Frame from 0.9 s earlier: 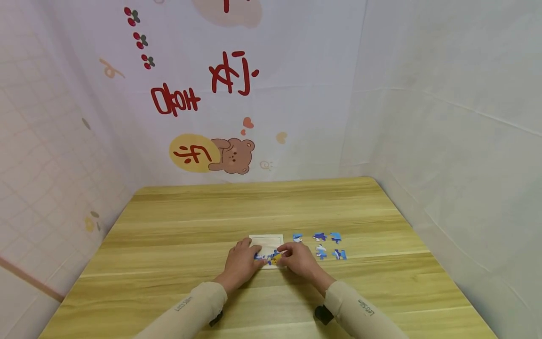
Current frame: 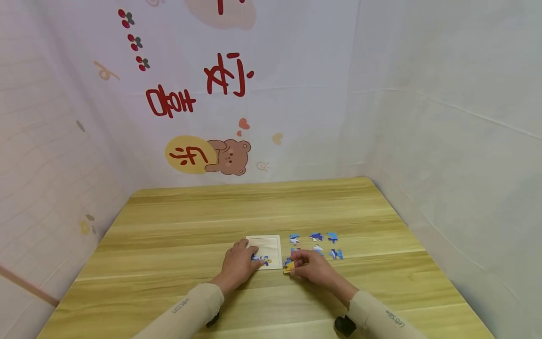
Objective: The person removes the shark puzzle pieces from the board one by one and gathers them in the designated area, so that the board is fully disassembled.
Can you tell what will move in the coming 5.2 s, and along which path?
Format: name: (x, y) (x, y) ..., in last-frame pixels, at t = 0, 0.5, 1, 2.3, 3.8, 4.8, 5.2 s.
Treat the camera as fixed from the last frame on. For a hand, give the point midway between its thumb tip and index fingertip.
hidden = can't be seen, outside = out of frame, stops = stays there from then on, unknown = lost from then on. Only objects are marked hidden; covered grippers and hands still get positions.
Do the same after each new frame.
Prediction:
mostly yellow corner puzzle piece: (289, 266) (322, 270) (339, 269) stops
blue, white and yellow edge puzzle piece: (265, 261) (265, 261) (265, 261) (265, 261) (260, 260) (291, 264) (312, 267)
left hand: (259, 259) (259, 259) (260, 258) (249, 258) stops
right hand: (290, 269) (324, 272) (342, 272) (278, 264) (263, 264) (293, 267) (315, 269)

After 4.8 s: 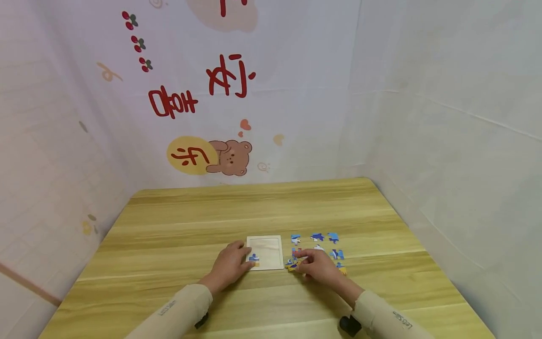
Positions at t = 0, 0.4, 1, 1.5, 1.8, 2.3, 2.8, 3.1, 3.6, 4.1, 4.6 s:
blue, white and yellow edge puzzle piece: (292, 264) (313, 266) (323, 267) stops
light blue and yellow corner puzzle piece: (253, 259) (253, 259) (253, 259) (253, 259) (253, 259) (253, 259) (253, 259) (253, 261) (254, 259) (259, 259) (280, 263)
right hand: (294, 267) (316, 268) (327, 269) (326, 268) (326, 268) (283, 261) (256, 261) (254, 263) (251, 265) (259, 263) (280, 268)

